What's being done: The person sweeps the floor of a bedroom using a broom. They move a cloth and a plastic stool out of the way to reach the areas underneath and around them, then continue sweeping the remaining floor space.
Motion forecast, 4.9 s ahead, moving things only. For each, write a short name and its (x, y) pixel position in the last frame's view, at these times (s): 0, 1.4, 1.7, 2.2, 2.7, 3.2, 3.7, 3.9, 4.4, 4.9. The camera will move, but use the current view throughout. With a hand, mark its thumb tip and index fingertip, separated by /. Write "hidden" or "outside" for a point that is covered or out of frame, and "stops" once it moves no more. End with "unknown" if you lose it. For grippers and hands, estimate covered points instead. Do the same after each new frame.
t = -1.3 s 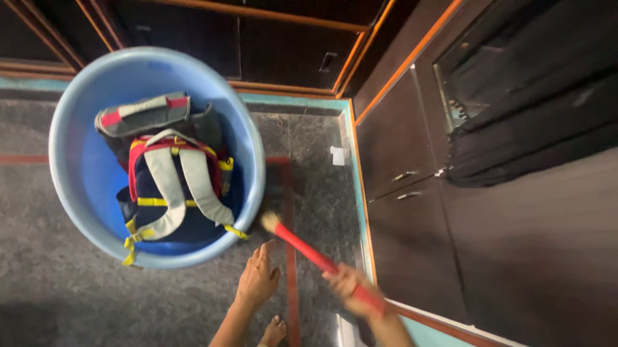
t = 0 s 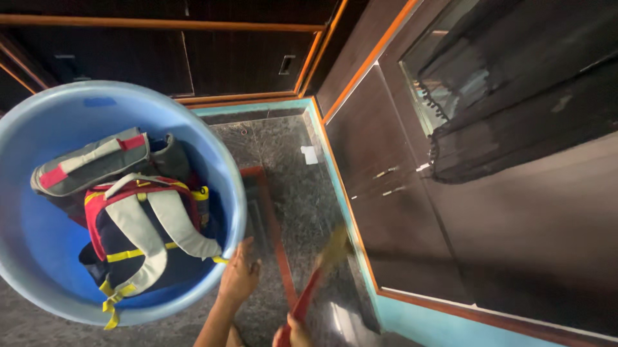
grass broom with red handle: (314, 281) (258, 219) (207, 171) (152, 132) (147, 187) (90, 255) outside outside outside outside
blue plastic tub holding backpacks: (114, 202) (114, 202) (114, 202) (114, 202) (137, 209) (144, 236) (175, 298) (203, 314) (299, 316) (335, 319)
left hand: (256, 262)/(248, 238) (267, 230)/(252, 204) (222, 186)/(205, 182) (167, 149)/(146, 154) (163, 203)/(136, 205) (123, 277)/(86, 283) outside outside outside outside
right hand: (288, 301)/(286, 309) (272, 227)/(243, 239) (239, 136)/(234, 147) (195, 122)/(197, 121) (171, 121)/(178, 98) (204, 163)/(219, 158) (251, 280)/(269, 273) (280, 308)/(295, 302) (388, 324)/(399, 326) (399, 345)/(394, 333)

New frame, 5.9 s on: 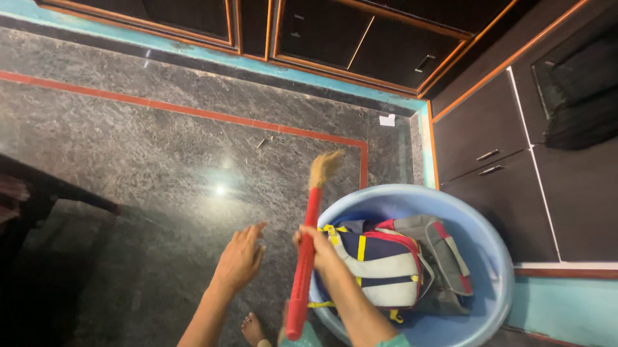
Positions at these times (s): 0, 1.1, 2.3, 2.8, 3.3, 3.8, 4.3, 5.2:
grass broom with red handle: (311, 220) (303, 166) (342, 140) (390, 152) (411, 116) (364, 117) (382, 125) (286, 126)
left hand: (263, 248)/(265, 223) (287, 174)/(289, 160) (320, 127)/(325, 118) (362, 113)/(367, 105) (367, 108)/(370, 99) (361, 100)/(362, 91) (339, 97)/(341, 91) (261, 93)/(263, 86)
right hand: (303, 226)/(301, 234) (299, 191)/(302, 194) (335, 154)/(331, 157) (378, 153)/(378, 157) (422, 145)/(425, 144) (370, 143)/(375, 136) (374, 146)/(377, 150) (289, 143)/(297, 141)

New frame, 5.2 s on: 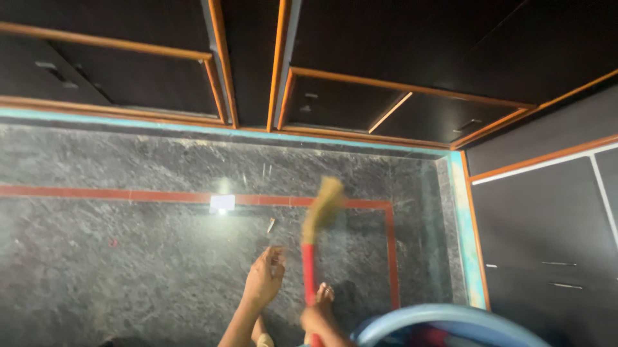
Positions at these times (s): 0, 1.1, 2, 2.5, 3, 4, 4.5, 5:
grass broom with red handle: (308, 255) (467, 222) (357, 227) (220, 214) (273, 281) (163, 325) outside (135, 327)
left hand: (281, 264)/(281, 249) (391, 233)/(392, 223) (257, 247)/(256, 235) (209, 282)/(208, 267) (214, 292)/(215, 277) outside outside outside
right hand: (316, 287)/(324, 274) (463, 250)/(465, 257) (356, 270)/(362, 267) (246, 254)/(255, 238) (274, 338)/(281, 325) outside outside outside

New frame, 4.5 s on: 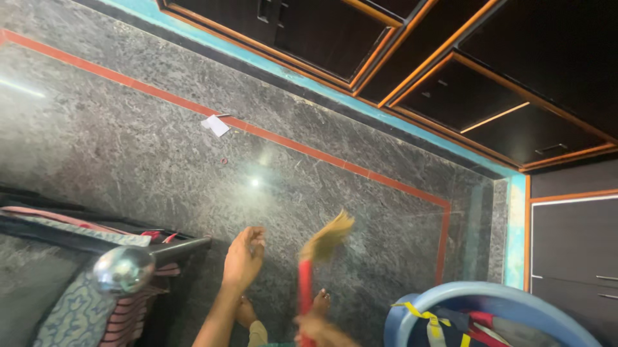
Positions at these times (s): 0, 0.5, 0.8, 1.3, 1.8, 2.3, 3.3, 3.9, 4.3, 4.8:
grass broom with red handle: (306, 270) (291, 210) (236, 268) (235, 217) (208, 183) (230, 121) (275, 188) (297, 164) (251, 139) (351, 148)
left hand: (261, 243)/(261, 231) (197, 204)/(184, 191) (192, 196)/(176, 189) (159, 187)/(141, 187) (155, 205)/(146, 202) (165, 214)/(163, 211) (197, 163)/(188, 159) (212, 164)/(208, 151) (229, 162)/(224, 152) (281, 129)/(277, 118)
right hand: (297, 295)/(301, 297) (307, 268)/(309, 259) (248, 287)/(251, 296) (310, 234)/(303, 217) (288, 196)/(281, 180) (291, 148)/(287, 132) (265, 218)/(271, 224) (294, 206)/(298, 211) (259, 171)/(263, 177) (342, 166)/(346, 173)

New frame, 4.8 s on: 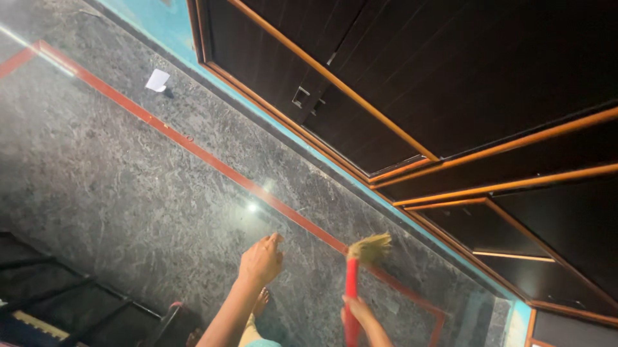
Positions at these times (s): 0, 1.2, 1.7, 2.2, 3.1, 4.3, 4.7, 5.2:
grass broom with red handle: (352, 272) (192, 143) (153, 195) (226, 176) (208, 128) (272, 199) (184, 91) (260, 190)
left hand: (280, 256)/(279, 240) (156, 222)/(153, 210) (120, 205)/(116, 199) (134, 187)/(129, 182) (180, 164)/(170, 162) (225, 178)/(214, 177) (212, 182)/(203, 184) (212, 170)/(202, 173)
right hand: (338, 292)/(341, 300) (214, 190)/(220, 185) (160, 221)/(159, 231) (240, 208)/(242, 210) (209, 133)/(212, 136) (303, 153)/(293, 151) (247, 89)/(247, 81) (283, 140)/(278, 139)

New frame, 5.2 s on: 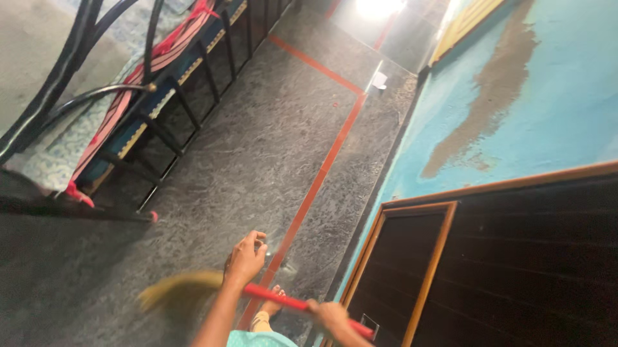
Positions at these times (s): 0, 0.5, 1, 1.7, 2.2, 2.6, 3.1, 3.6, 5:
grass broom with red handle: (256, 291) (308, 187) (302, 200) (259, 202) (294, 125) (256, 158) (298, 112) (308, 105) (260, 155)
left hand: (263, 247)/(260, 237) (262, 244)/(259, 234) (255, 202)/(253, 193) (259, 177)/(255, 171) (285, 146)/(281, 140) (288, 149)/(283, 143) (300, 137)/(295, 132) (287, 122)/(282, 118) (291, 101)/(283, 96)
right hand: (314, 311)/(315, 303) (322, 252)/(335, 238) (336, 245)/(341, 238) (295, 219)/(302, 224) (327, 191)/(334, 176) (313, 183)/(313, 180) (335, 171)/(341, 158) (351, 141)/(355, 140) (318, 146)/(319, 141)

